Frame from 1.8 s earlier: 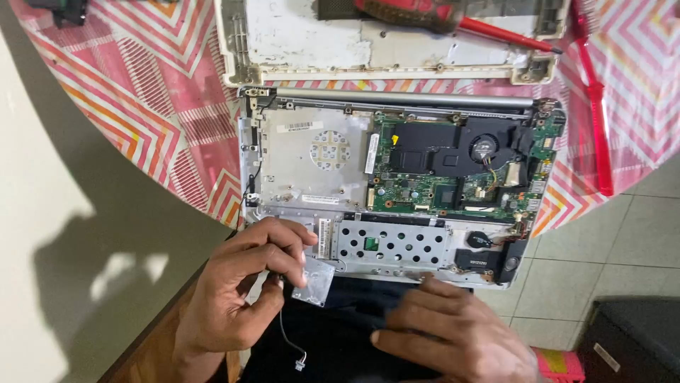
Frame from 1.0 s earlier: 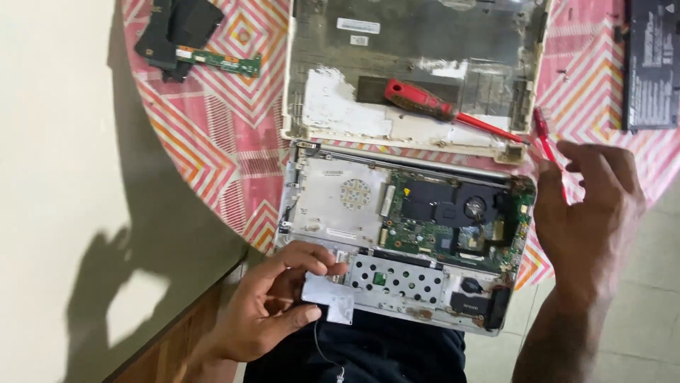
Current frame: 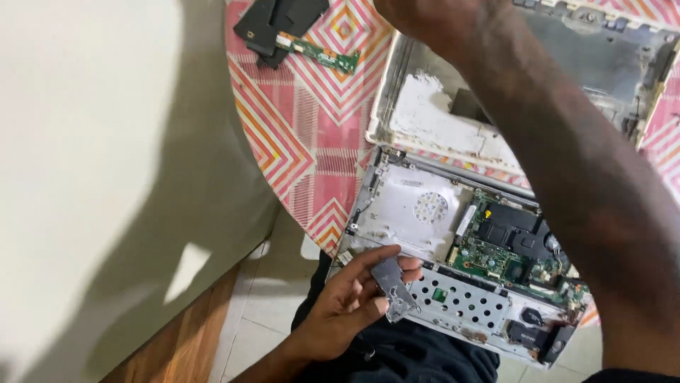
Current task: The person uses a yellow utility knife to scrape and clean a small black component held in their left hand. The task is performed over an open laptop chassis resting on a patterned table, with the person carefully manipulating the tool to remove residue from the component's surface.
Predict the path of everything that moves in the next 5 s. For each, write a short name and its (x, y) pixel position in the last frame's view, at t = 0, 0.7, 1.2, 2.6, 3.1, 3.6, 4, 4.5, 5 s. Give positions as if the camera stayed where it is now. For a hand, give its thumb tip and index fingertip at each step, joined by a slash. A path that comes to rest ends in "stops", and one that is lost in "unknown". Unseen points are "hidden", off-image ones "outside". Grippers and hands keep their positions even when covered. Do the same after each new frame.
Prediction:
yellow and black utility knife: (419, 151) (456, 340) (446, 319) (447, 307) stops
left hand: (386, 299)/(398, 252) (401, 306)/(409, 247) (394, 279)/(412, 255) stops

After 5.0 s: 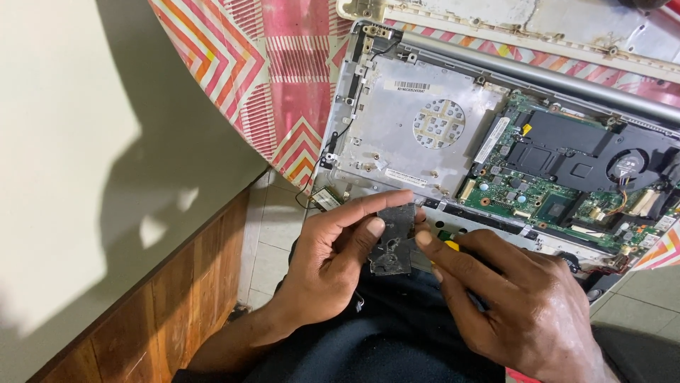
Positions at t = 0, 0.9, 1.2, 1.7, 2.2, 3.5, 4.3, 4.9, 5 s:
yellow and black utility knife: (458, 256) (462, 259) (464, 259) (466, 258) (463, 255) (472, 260) stops
right hand: (443, 263)/(422, 237) (446, 263)/(423, 237) (447, 267)/(423, 241) (452, 261)/(428, 234) (449, 260)/(422, 233) (452, 254)/(442, 213) (452, 248)/(438, 215) stops

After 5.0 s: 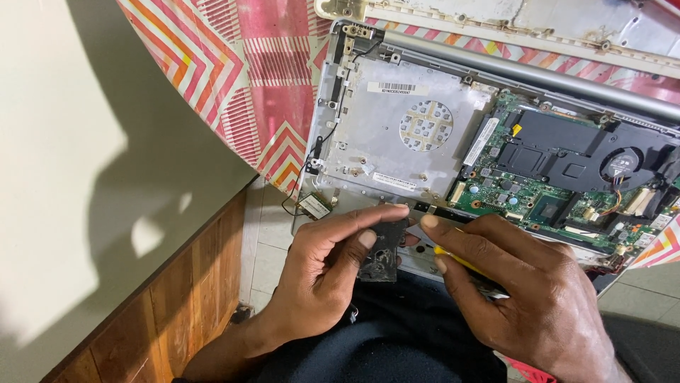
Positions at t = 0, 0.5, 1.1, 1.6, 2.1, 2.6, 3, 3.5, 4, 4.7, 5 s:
right hand: (446, 255)/(427, 224) (449, 256)/(426, 224) (448, 260)/(423, 225) (448, 266)/(418, 228) (445, 264)/(416, 228) (445, 273)/(418, 244) (448, 256)/(439, 225) (445, 256)/(434, 217) (445, 254)/(430, 215) (444, 263)/(432, 223) (444, 254)/(432, 220)

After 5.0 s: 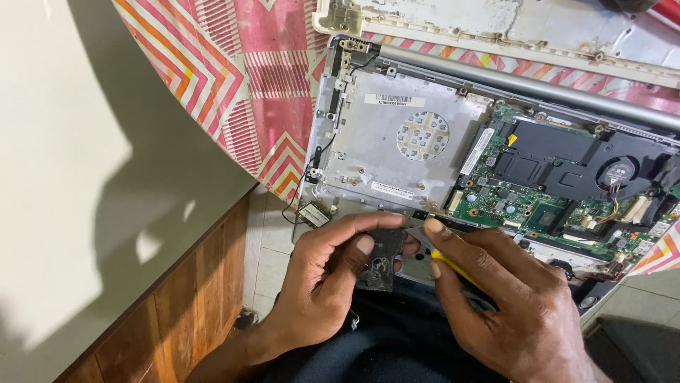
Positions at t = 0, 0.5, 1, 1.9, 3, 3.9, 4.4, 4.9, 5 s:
yellow and black utility knife: (459, 269) (458, 269) (464, 269) (481, 279) (463, 284) (463, 256) (460, 257) hidden hidden
left hand: (372, 236)/(401, 219) (370, 238)/(401, 219) (373, 241)/(402, 226) (389, 264)/(405, 264) (375, 260)/(401, 245) (386, 244)/(414, 226) (388, 242)/(412, 232) stops
right hand: (442, 262)/(429, 228) (441, 264)/(424, 230) (446, 264)/(438, 226) (447, 279)/(453, 229) (435, 277)/(436, 236) (428, 248)/(441, 236) (426, 246)/(441, 249) (427, 247)/(443, 254) (426, 246)/(442, 256)

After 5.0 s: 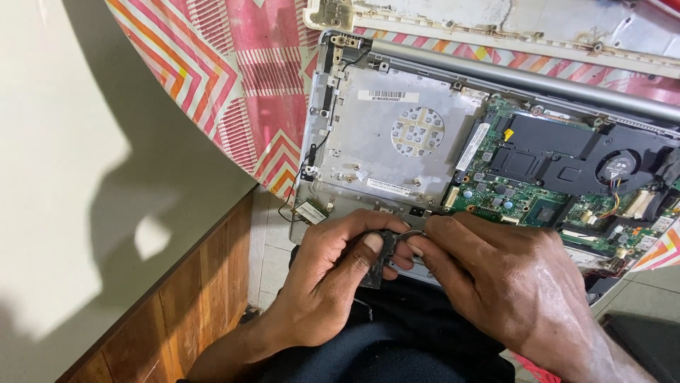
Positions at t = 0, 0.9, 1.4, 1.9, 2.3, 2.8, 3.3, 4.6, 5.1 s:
yellow and black utility knife: hidden hidden hidden hidden hidden (453, 256) (421, 289) (408, 290) (405, 279)
left hand: (381, 237)/(407, 232) (377, 236)/(404, 228) (377, 235)/(403, 228) (379, 236)/(406, 229) (380, 236)/(406, 228) (376, 232)/(404, 225) (372, 237)/(402, 221) (363, 237)/(398, 228) (366, 237)/(398, 229)
right hand: (421, 245)/(438, 254) (416, 244)/(425, 243) (412, 249)/(433, 255) (412, 254)/(429, 255) (410, 257)/(427, 249) (429, 258)/(437, 239) (422, 289)/(433, 258) (409, 282)/(407, 264) (410, 274)/(418, 258)

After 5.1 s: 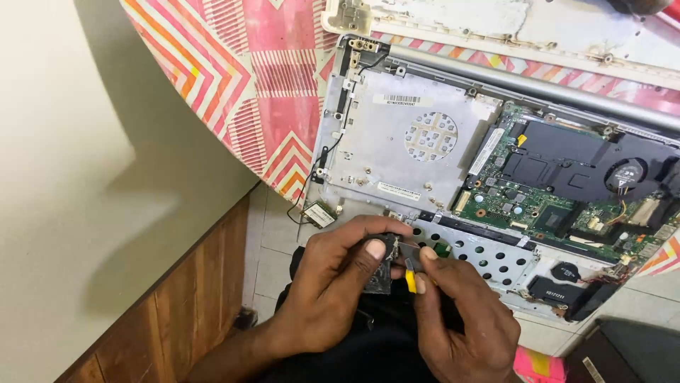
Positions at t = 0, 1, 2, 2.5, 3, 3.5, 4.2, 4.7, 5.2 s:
right hand: (420, 278)/(428, 262) (421, 275)/(420, 259) (426, 279)/(417, 260) (423, 293)/(409, 268) (433, 280)/(427, 259) (431, 284)/(420, 260) (430, 282)/(423, 256) (434, 287)/(420, 264) (432, 285)/(423, 263)

